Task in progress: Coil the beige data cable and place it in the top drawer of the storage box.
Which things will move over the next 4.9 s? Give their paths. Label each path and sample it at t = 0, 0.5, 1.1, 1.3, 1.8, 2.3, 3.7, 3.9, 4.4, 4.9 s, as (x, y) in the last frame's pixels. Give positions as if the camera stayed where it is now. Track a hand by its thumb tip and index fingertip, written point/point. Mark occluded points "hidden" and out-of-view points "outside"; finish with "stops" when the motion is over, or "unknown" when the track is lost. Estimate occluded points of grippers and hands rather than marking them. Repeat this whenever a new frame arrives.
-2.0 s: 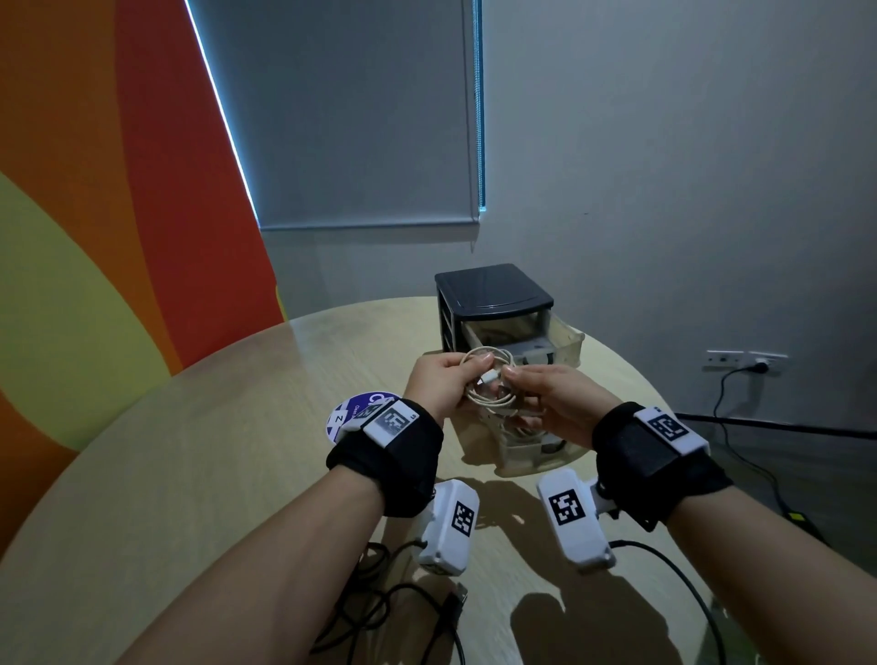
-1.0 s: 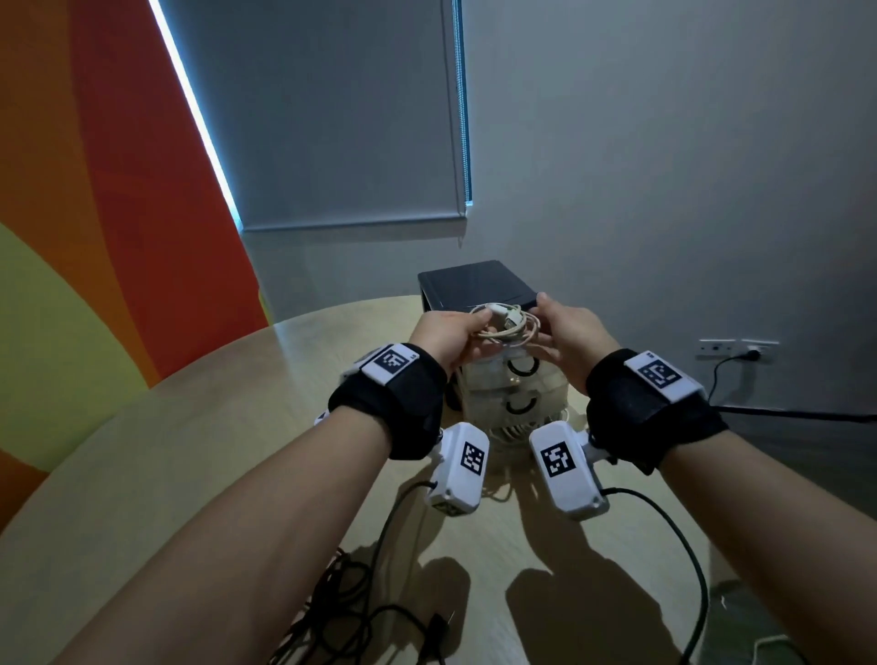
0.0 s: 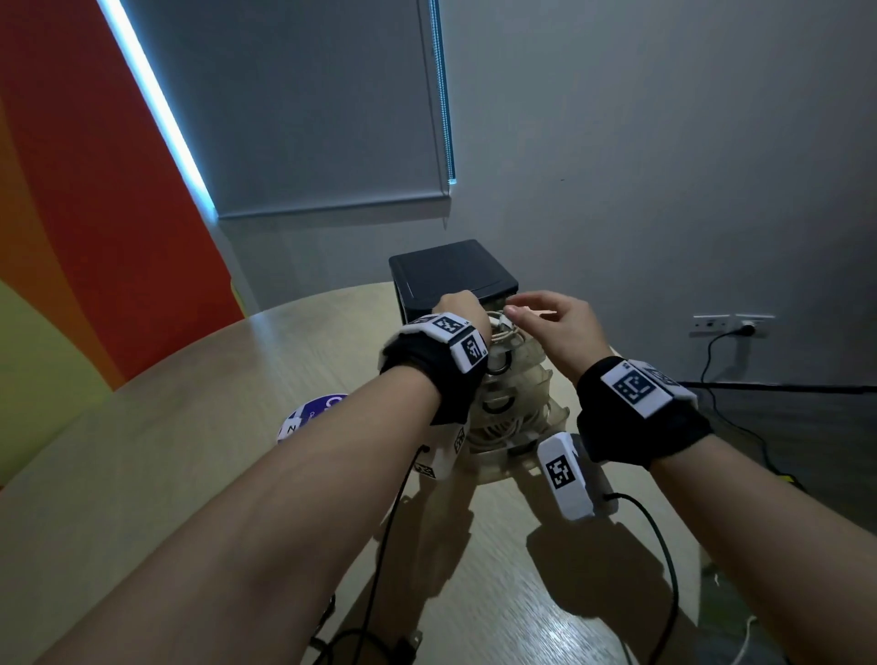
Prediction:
left hand: (470, 315)/(466, 319) (521, 316)/(504, 329) (522, 326)/(512, 327) (516, 324)/(511, 326) (480, 326)/(495, 294) (487, 332)/(482, 329) (471, 318)/(476, 319) (479, 314)/(482, 318) (472, 314)/(491, 312) (465, 317)/(490, 306)
right hand: (502, 307)/(501, 304) (519, 323)/(517, 315) (525, 321)/(518, 314) (526, 314)/(516, 312) (551, 314)/(526, 302) (525, 313)/(520, 313) (511, 318)/(533, 342) (519, 327)/(532, 338) (516, 324)/(522, 332) (507, 324)/(517, 333)

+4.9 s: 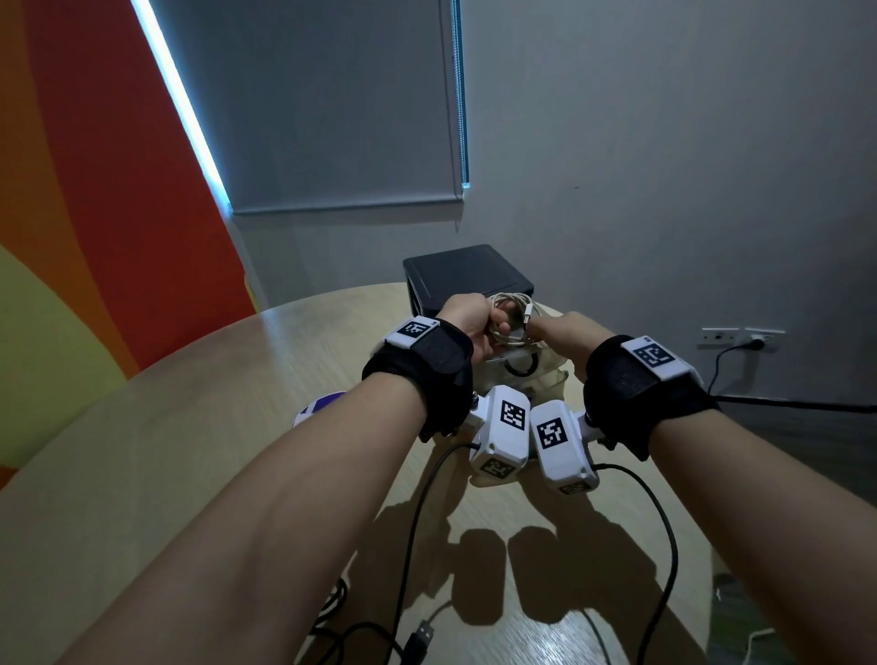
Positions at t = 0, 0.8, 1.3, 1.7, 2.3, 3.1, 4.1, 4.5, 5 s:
beige data cable: (511, 317) (506, 320) (532, 325) (524, 323) (512, 314) (495, 318) (475, 313) (476, 326) (479, 320)
left hand: (483, 320)/(509, 310) (503, 295)/(510, 310) (537, 330)/(538, 317) (526, 329)/(518, 339) (483, 324)/(512, 311) (462, 311)/(466, 285) (440, 274)/(449, 282) (441, 285)/(449, 294) (435, 282)/(447, 284)
right hand: (524, 328)/(533, 337) (547, 326)/(531, 327) (560, 325)/(553, 338) (569, 315)/(552, 315) (557, 316)/(549, 313) (528, 273)/(535, 266) (506, 314)/(514, 323) (488, 359)/(509, 345) (494, 319)/(490, 318)

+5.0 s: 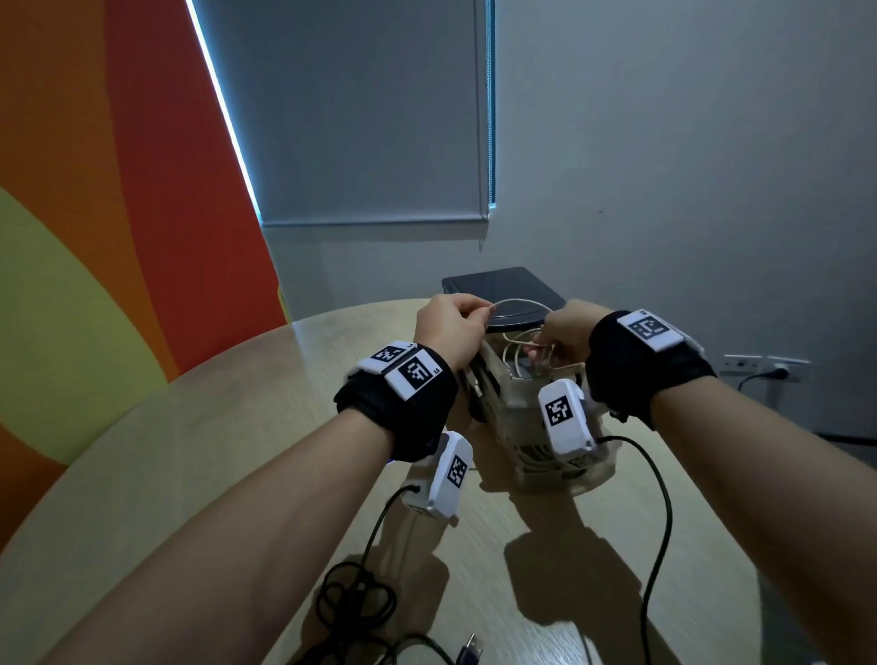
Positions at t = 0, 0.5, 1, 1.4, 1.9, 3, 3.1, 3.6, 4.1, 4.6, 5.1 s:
beige data cable: (526, 341) (512, 330) (481, 484) (476, 583) (467, 592) (504, 576) (515, 567) (525, 612) (496, 631) (487, 600) (464, 571)
left hand: (486, 303)/(496, 305) (511, 320)/(480, 304) (466, 481)/(474, 468) (476, 528)/(487, 536) (482, 539)/(489, 508) (463, 521)/(434, 536) (476, 548)/(457, 539) (504, 646)/(506, 621) (502, 593)/(488, 564) (510, 551)/(500, 508) (478, 523)/(482, 516)
right hand: (538, 340)/(536, 339) (541, 351)/(524, 336) (503, 503)/(475, 451) (489, 536)/(447, 575) (483, 549)/(482, 589) (516, 502)/(530, 566) (534, 486)/(532, 541) (477, 525)/(464, 589) (478, 517)/(468, 594) (476, 510)/(500, 584) (481, 549)/(461, 541)

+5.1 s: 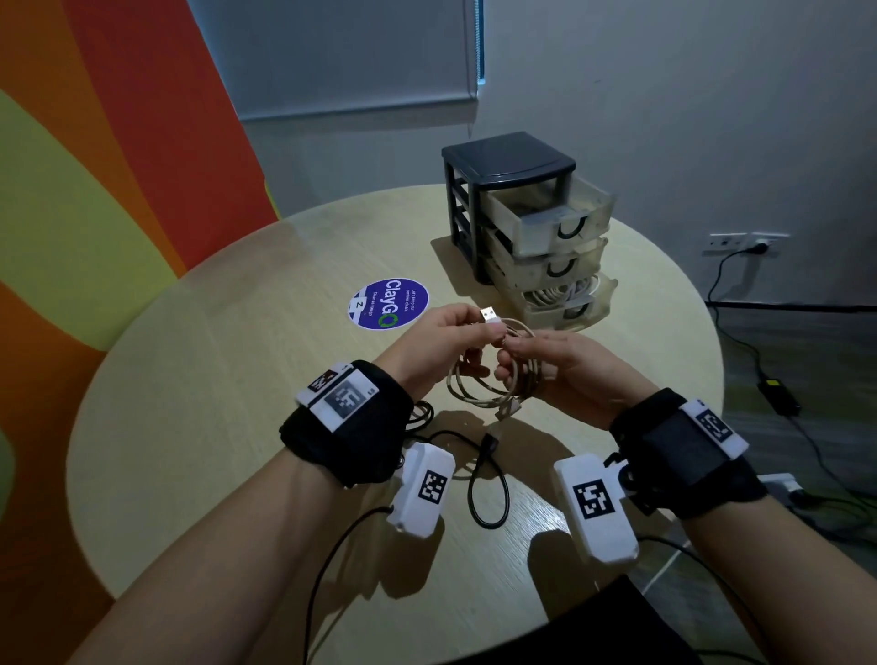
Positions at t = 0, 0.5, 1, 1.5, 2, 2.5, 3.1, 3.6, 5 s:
beige data cable: (492, 366) (486, 368) (482, 371) (491, 362) (520, 349) (503, 358) (501, 366) (504, 370) (518, 350)
left hand: (502, 329)/(502, 331) (508, 323)/(500, 311) (490, 319)/(495, 313) (496, 325)/(490, 303) (499, 303)/(499, 317) (497, 333)/(510, 331) (492, 340)/(508, 341) (464, 316)/(477, 322) (518, 346)/(507, 328)
right hand: (507, 342)/(488, 342) (501, 333)/(501, 333) (488, 333)/(490, 340) (497, 328)/(491, 341) (518, 329)/(527, 331) (505, 339)/(516, 339) (503, 342)/(517, 339) (521, 331)/(518, 341) (516, 319)/(513, 314)

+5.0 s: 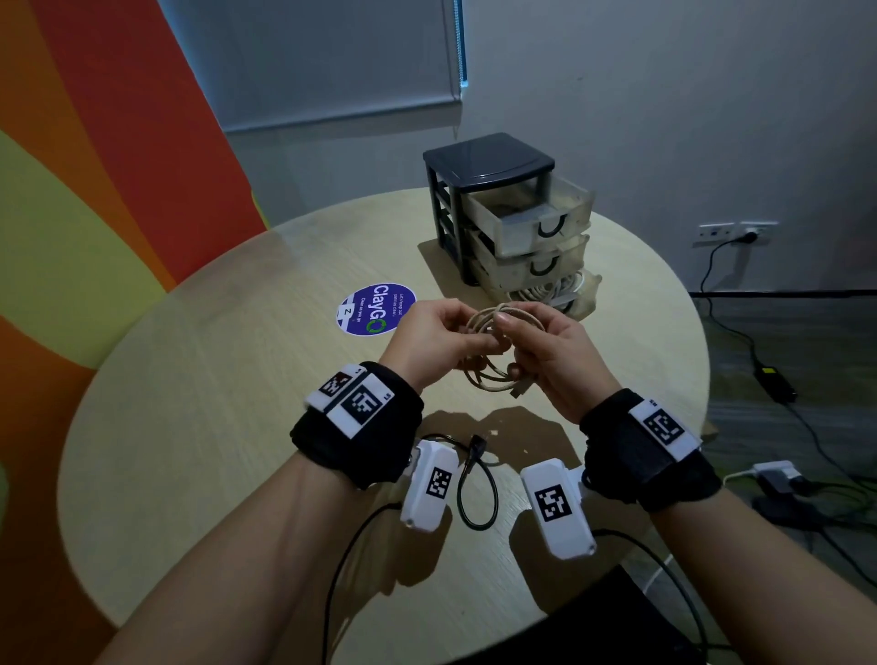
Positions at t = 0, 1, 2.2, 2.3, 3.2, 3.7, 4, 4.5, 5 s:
beige data cable: (500, 350) (507, 356) (499, 358) (500, 357) (479, 358) (497, 326) (516, 241) (529, 166) (526, 195)
left hand: (500, 346)/(488, 329) (487, 342)/(506, 339) (491, 305)/(509, 335) (493, 301)/(504, 337) (491, 317)/(498, 340) (476, 268)/(509, 306) (498, 218)/(502, 219) (514, 149)/(509, 154) (506, 194)/(499, 195)
right hand: (496, 320)/(493, 314) (497, 325)/(498, 313) (486, 308)/(491, 315) (493, 307)/(496, 314) (480, 334)/(486, 325) (513, 294)/(503, 289) (528, 205)/(524, 202) (545, 150)/(546, 140) (532, 218)/(535, 209)

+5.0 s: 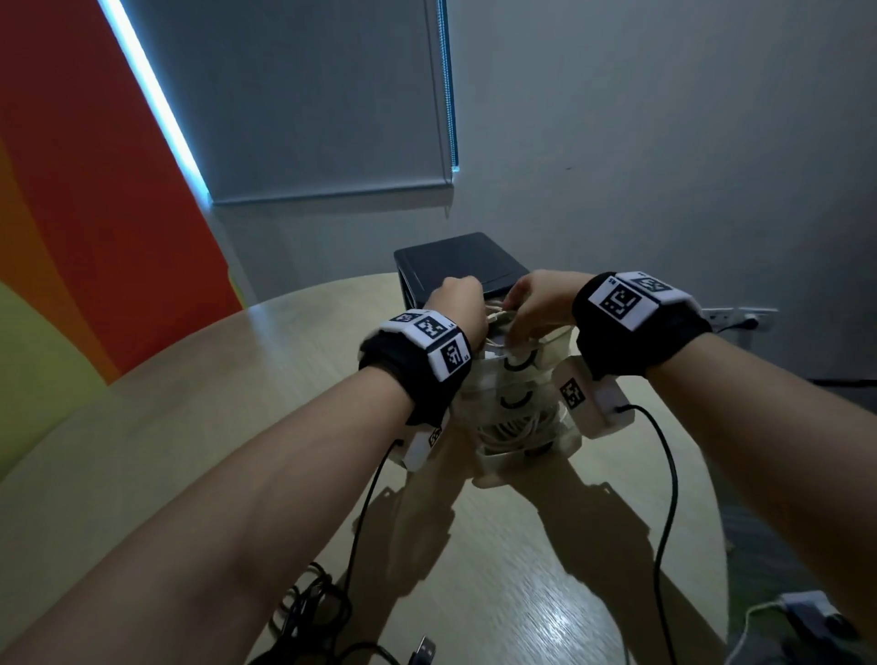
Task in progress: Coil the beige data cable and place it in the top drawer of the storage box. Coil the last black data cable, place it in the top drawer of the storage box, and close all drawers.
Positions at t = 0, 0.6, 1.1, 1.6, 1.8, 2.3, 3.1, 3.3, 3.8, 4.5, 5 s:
beige data cable: (497, 315) (471, 332) (464, 333) (456, 335) stops
black data cable: (308, 620) (308, 620) (308, 620) (308, 620) (308, 620) (346, 568) (261, 537) (309, 518) (363, 529) (355, 528) (357, 578)
left hand: (477, 311)/(470, 310) (426, 313)/(429, 325) (380, 366)/(382, 374) (326, 529)/(329, 522) (300, 618)/(291, 593) (325, 628)/(307, 607) (193, 552)/(217, 514) (253, 533)/(272, 505) (345, 522)/(341, 473) (314, 507)/(295, 525) (308, 559)/(281, 562)
right hand: (505, 343)/(510, 328) (478, 310)/(498, 310) (468, 309)/(469, 309) (387, 375)/(377, 374) (362, 548)/(371, 538) (387, 604)/(379, 599) (383, 570)/(382, 566) (386, 585)/(380, 527) (374, 536)/(361, 516) (386, 532)/(377, 504) (397, 542)/(366, 458)

